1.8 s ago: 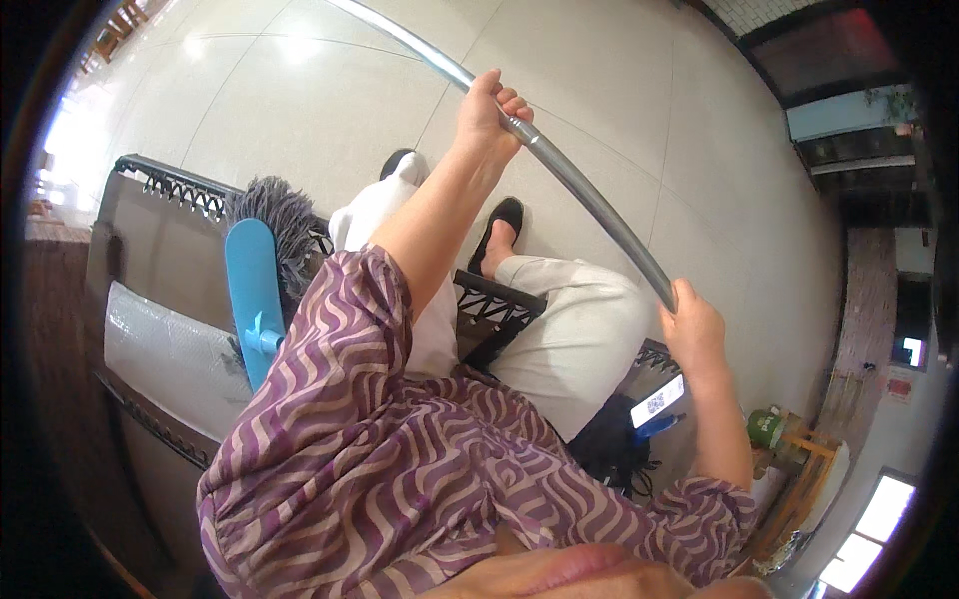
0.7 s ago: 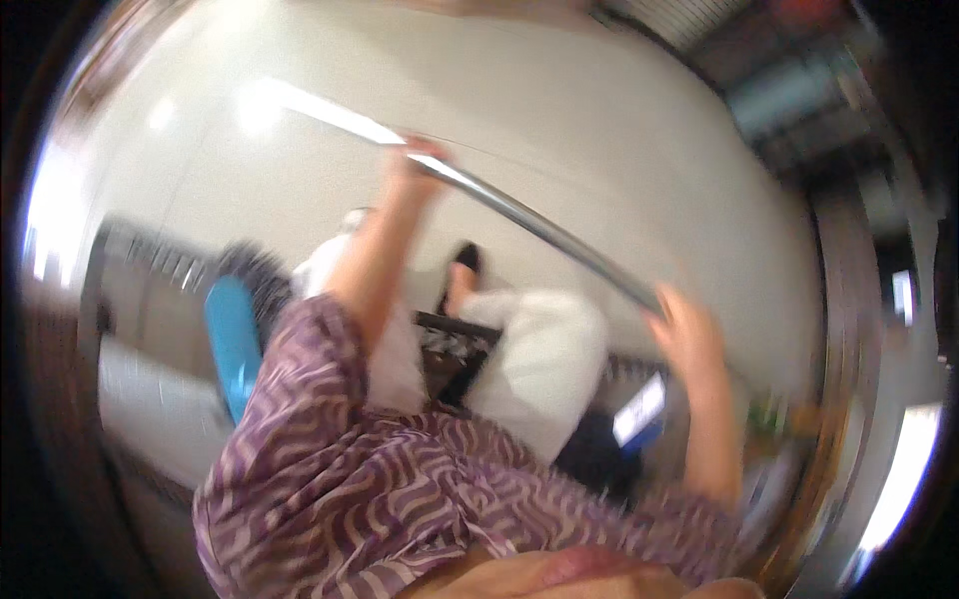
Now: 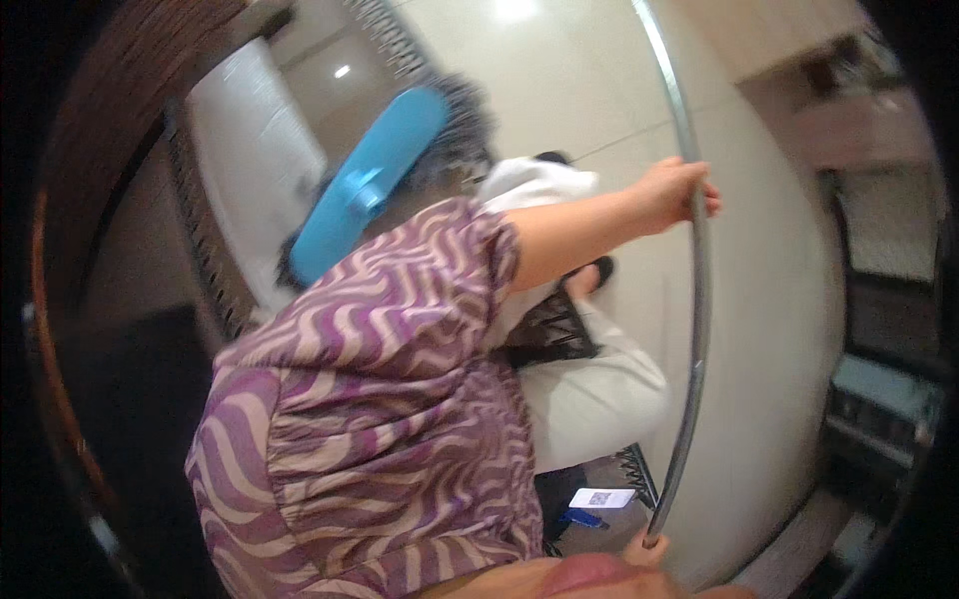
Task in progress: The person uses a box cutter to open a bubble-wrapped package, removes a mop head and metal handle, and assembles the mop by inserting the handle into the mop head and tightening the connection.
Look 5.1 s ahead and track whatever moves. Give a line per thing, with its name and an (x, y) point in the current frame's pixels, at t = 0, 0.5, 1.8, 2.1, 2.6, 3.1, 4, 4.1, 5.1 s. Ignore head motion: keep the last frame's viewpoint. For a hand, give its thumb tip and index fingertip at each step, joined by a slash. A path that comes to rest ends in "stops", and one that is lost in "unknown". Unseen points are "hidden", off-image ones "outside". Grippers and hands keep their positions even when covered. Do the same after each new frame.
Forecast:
silver metal mop pole: (701, 262) (550, 212) (489, 227) (491, 185) (503, 226) (550, 355) (554, 295) (555, 296) (519, 275)
blue plastic handle grip: hidden (407, 288) (407, 288) (407, 288) (434, 275) (672, 421) (616, 431) (616, 432) (592, 414)
left hand: (705, 167)/(699, 174) (535, 108)/(542, 123) (429, 79)/(423, 102) (404, 281)/(405, 275) (407, 243)/(408, 231) (583, 354)/(609, 328) (560, 358)/(565, 328) (561, 360)/(565, 328) (537, 377)/(536, 342)
right hand: (644, 528)/(650, 538) (586, 461)/(605, 470) (573, 449)/(592, 457) (567, 381)/(576, 360) (570, 372)/(586, 349) (584, 397)/(604, 371) (589, 438)/(611, 428) (589, 438)/(612, 428) (554, 418)/(577, 415)

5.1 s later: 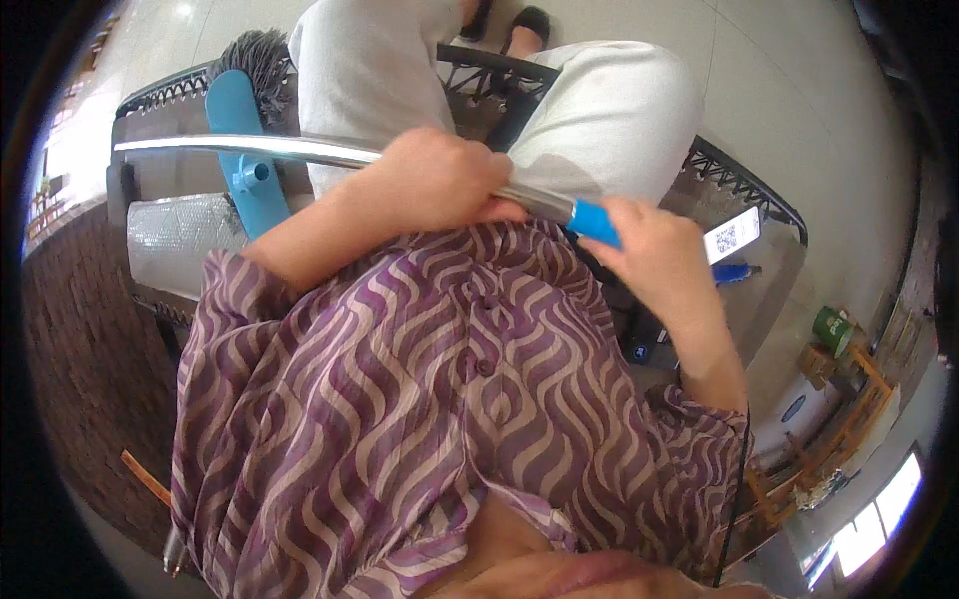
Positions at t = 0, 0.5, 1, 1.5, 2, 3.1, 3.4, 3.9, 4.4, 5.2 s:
silver metal mop pole: (367, 159) (306, 152) (345, 174) (326, 137) (387, 1) (495, 13) (479, 6) (432, 74) (442, 78) (424, 102)
blue mop head with gray fringe: (249, 157) (249, 157) (249, 157) (249, 157) (249, 157) (247, 155) (197, 79) outside (187, 2) outside
blue plastic handle grip: (604, 226) (613, 250) (655, 297) hidden hidden hidden hidden hidden hidden hidden
left hand: (516, 221)/(481, 184) (222, 146)/(222, 150) (124, 106)/(128, 113) (174, 10)/(178, 24) outside/(433, 3) (254, 147)/(283, 132) (200, 67)/(227, 62) outside outside (175, 10)/outside
right hand: (589, 244)/(613, 220) (597, 253)/(606, 217) (573, 271)/(583, 257) (526, 297)/(536, 270) (521, 230)/(526, 187) (579, 249)/(572, 223) (589, 287)/(607, 271) (599, 337)/(611, 314) (607, 337)/(614, 313) (605, 339)/(607, 317)

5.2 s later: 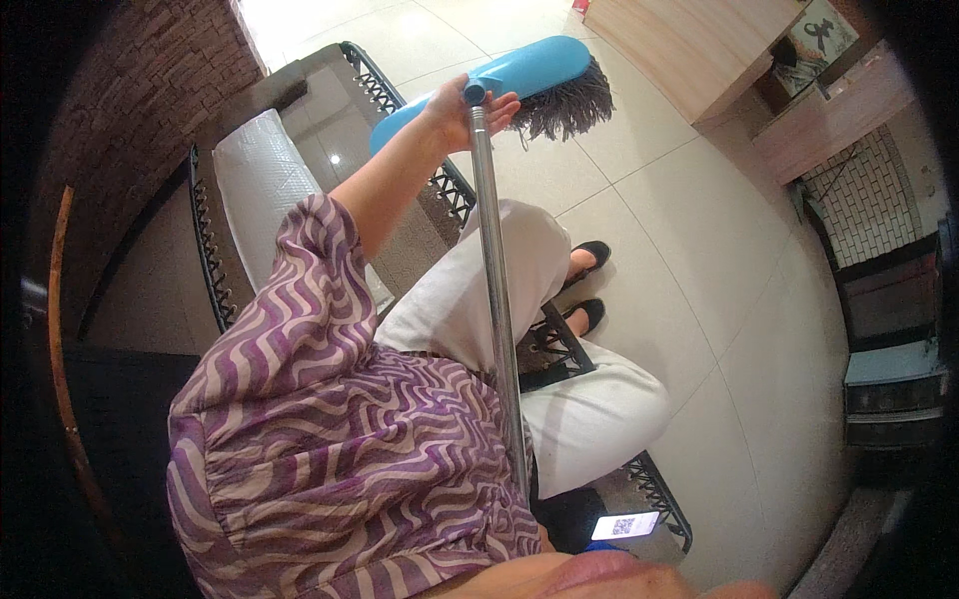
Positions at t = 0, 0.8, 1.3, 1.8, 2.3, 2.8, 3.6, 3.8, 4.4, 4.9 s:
silver metal mop pole: (501, 307) (493, 309) (492, 316) (488, 359) (498, 364) (481, 367) (467, 358) (488, 348) (512, 338) (549, 333)
blue mop head with gray fringe: (482, 90) (472, 95) (459, 105) (423, 174) (425, 180) (434, 172) (435, 160) (462, 129) (519, 112) (489, 83)
left hand: (465, 79)/(490, 94) (456, 86)/(486, 104) (452, 93)/(485, 120) (431, 161)/(453, 190) (434, 138)/(416, 147) (446, 149)/(432, 148) (388, 140)/(393, 152) (412, 140)/(438, 177) (530, 120)/(523, 133) (546, 114)/(535, 127)
right hand: (513, 537)/(521, 524) (509, 537)/(522, 521) (512, 543)/(525, 529) (535, 560)/(542, 552) (552, 557)/(567, 548) (547, 567)/(563, 550) (527, 550)/(540, 538) (527, 542)/(539, 529) (516, 541)/(529, 530) (557, 549)/(571, 540)

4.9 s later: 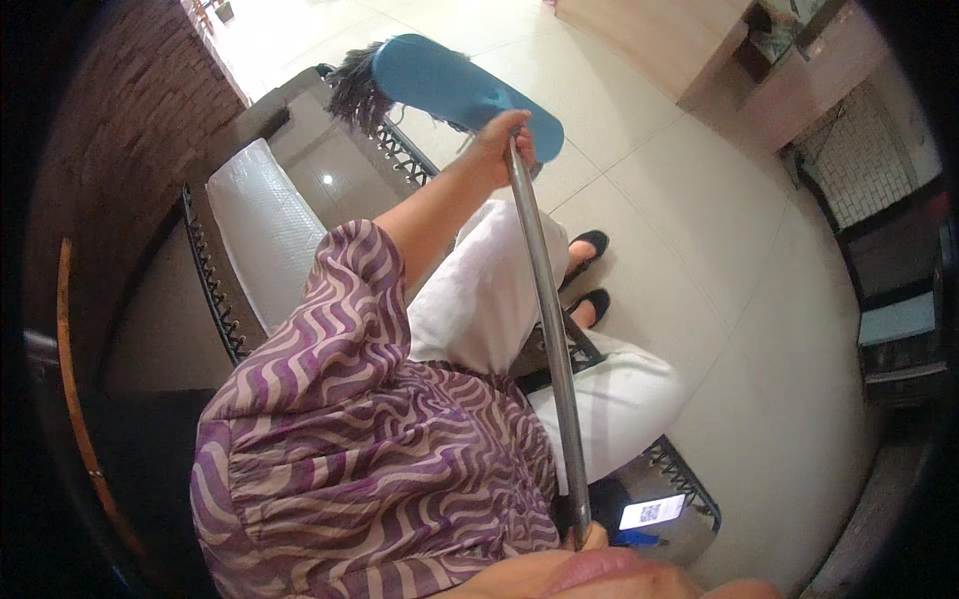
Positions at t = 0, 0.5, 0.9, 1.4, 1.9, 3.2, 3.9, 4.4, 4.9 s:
silver metal mop pole: (554, 329) (552, 318) (554, 321) (617, 347) (639, 351) (612, 346) (602, 359) (600, 370) (602, 390)
blue mop head with gray fringe: (468, 94) (519, 76) (543, 69) (610, 112) (651, 96) (609, 130) (612, 144) (625, 168) (639, 171)
left hand: (529, 115)/(519, 129) (550, 101)/(544, 116) (562, 113)/(552, 125) (652, 149)/(645, 155) (679, 195)/(669, 201) (639, 147)/(634, 160) (635, 150)/(640, 178) (619, 162)/(661, 210) (636, 168)/(669, 224)
right hand: (584, 536)/(598, 526) (562, 526)/(575, 521) (557, 529)/(571, 526) (540, 556)/(548, 556) (544, 547)/(552, 557) (549, 552)/(560, 559) (536, 542)/(548, 535) (593, 360)/(630, 336) (626, 331)/(640, 315)

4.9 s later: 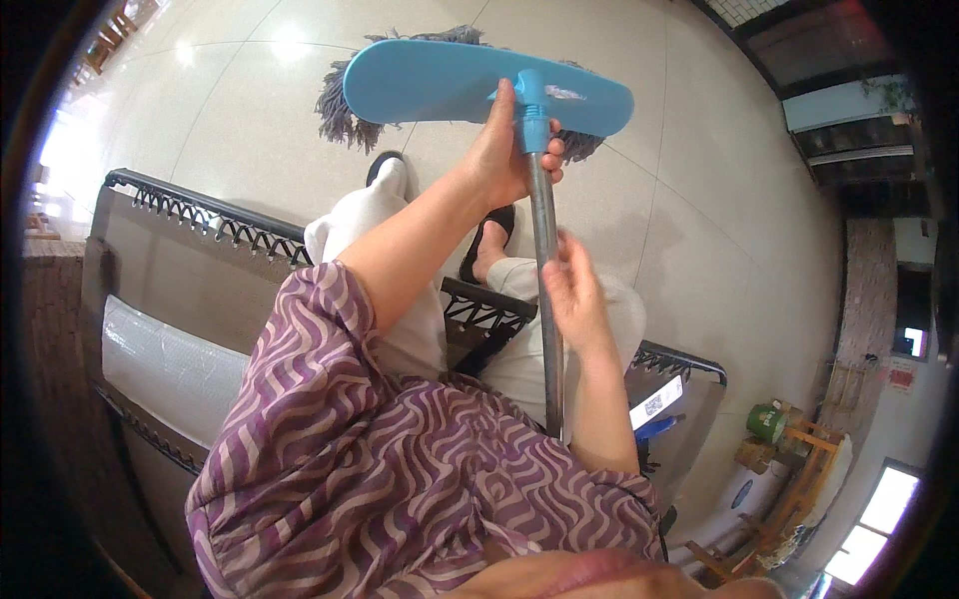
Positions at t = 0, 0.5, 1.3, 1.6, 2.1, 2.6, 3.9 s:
silver metal mop pole: (551, 337) (593, 337) (558, 353) (554, 356) (552, 369) stops
blue mop head with gray fringe: (502, 85) (582, 110) (550, 170) (538, 168) (545, 190) (547, 193) (564, 196)
left hand: (498, 83)/(559, 130) (563, 140)/(550, 125) (577, 151)/(553, 140) (563, 147)/(546, 136) (573, 167)/(553, 161) (580, 171)/(558, 161) (588, 182)/(561, 171)
right hand: (553, 265)/(563, 238) (580, 302)/(579, 288) (552, 317)/(543, 311) (546, 351)/(550, 332) (570, 293)/(558, 274) (552, 238)/(549, 234) (578, 240)/(551, 247)

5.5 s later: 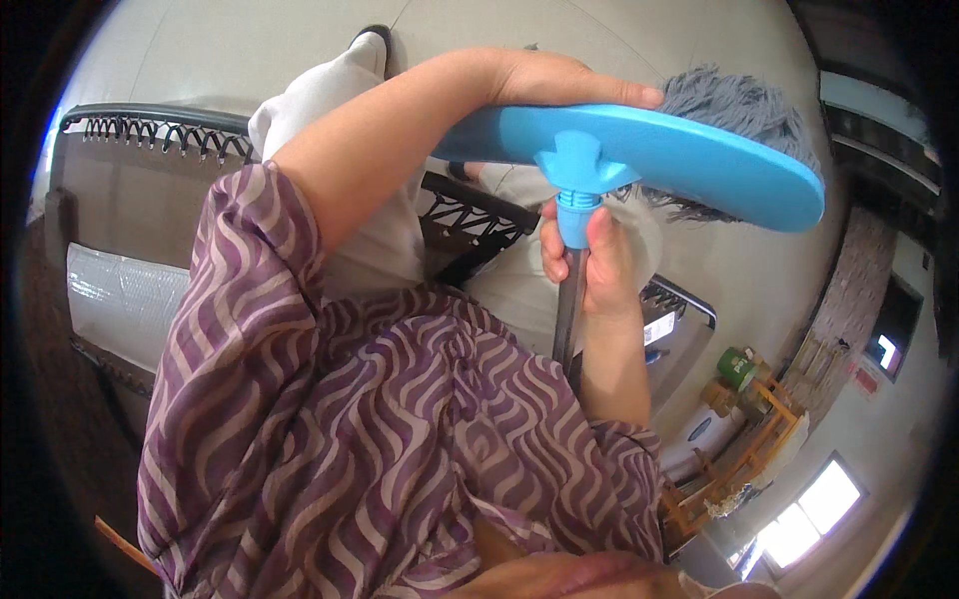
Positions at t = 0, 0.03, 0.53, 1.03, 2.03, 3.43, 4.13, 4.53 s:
silver metal mop pole: (568, 322) (568, 323) (592, 342) (587, 346) (565, 342) (545, 330) (556, 349) hidden
blue mop head with gray fringe: (599, 147) (599, 145) (591, 158) (594, 160) (596, 177) (585, 181) (611, 181) (602, 173)
left hand: (660, 106)/(606, 130) (658, 107)/(606, 130) (648, 147)/(611, 115) (636, 180)/(613, 125) (634, 192)/(608, 149) (623, 193)/(601, 149) (603, 193)/(595, 152) (590, 179)/(573, 138)
right hand: (614, 204)/(547, 212) (612, 203)/(549, 210) (568, 230)/(590, 212) (592, 217)/(573, 218) (564, 223)/(548, 229) (534, 217)/(539, 228) (522, 236)/(521, 244) (514, 207)/(540, 202)

